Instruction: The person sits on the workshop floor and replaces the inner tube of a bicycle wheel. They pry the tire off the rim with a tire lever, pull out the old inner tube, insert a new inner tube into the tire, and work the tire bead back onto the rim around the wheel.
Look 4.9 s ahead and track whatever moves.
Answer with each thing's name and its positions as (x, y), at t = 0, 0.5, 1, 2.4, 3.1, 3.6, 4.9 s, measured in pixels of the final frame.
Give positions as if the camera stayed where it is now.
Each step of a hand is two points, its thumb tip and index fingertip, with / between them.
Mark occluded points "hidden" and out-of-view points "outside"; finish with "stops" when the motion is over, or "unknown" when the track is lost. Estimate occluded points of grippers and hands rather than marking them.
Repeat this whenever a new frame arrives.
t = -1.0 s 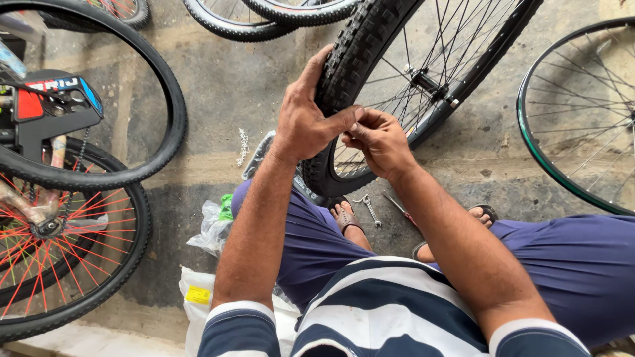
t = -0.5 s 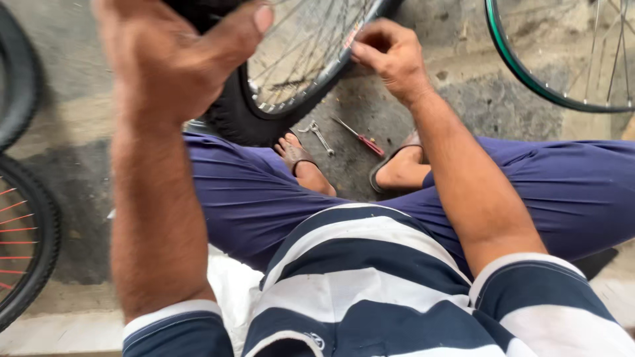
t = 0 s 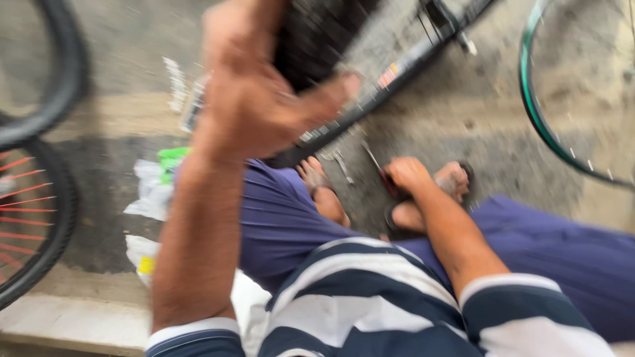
bicycle wheel with knobby black tire: (387, 35) (416, 2) (410, 23) (415, 30) (383, 69) (397, 21) (420, 9)
left hand: (342, 87)/(310, 2) (324, 93)/outside (325, 108)/outside (339, 111)/outside (331, 116)/(309, 62) (323, 97)/outside (328, 98)/outside
right hand: (387, 172)/(386, 174) (328, 95)/(328, 82) (322, 90)/(320, 100) (319, 100)/(318, 118) (335, 116)/(340, 124) (397, 170)/(400, 173) (323, 82)/(321, 100)

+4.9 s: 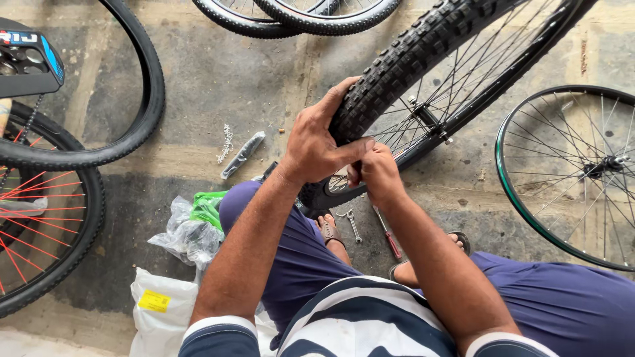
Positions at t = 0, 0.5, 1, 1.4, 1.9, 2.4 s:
bicycle wheel with knobby black tire: (427, 104) (431, 106) (459, 80) (531, 29) outside (454, 8)
left hand: (370, 143)/(360, 76) (376, 145)/(366, 76) (438, 95)/(407, 28) (450, 77)/(440, 44) (472, 50)/(434, 8) (428, 24)/(409, 37)
right hand: (356, 146)/(353, 157) (354, 146)/(353, 153) (380, 148)/(380, 153) (380, 157)/(431, 120) (466, 185)/(482, 158) (467, 191)/(473, 166)

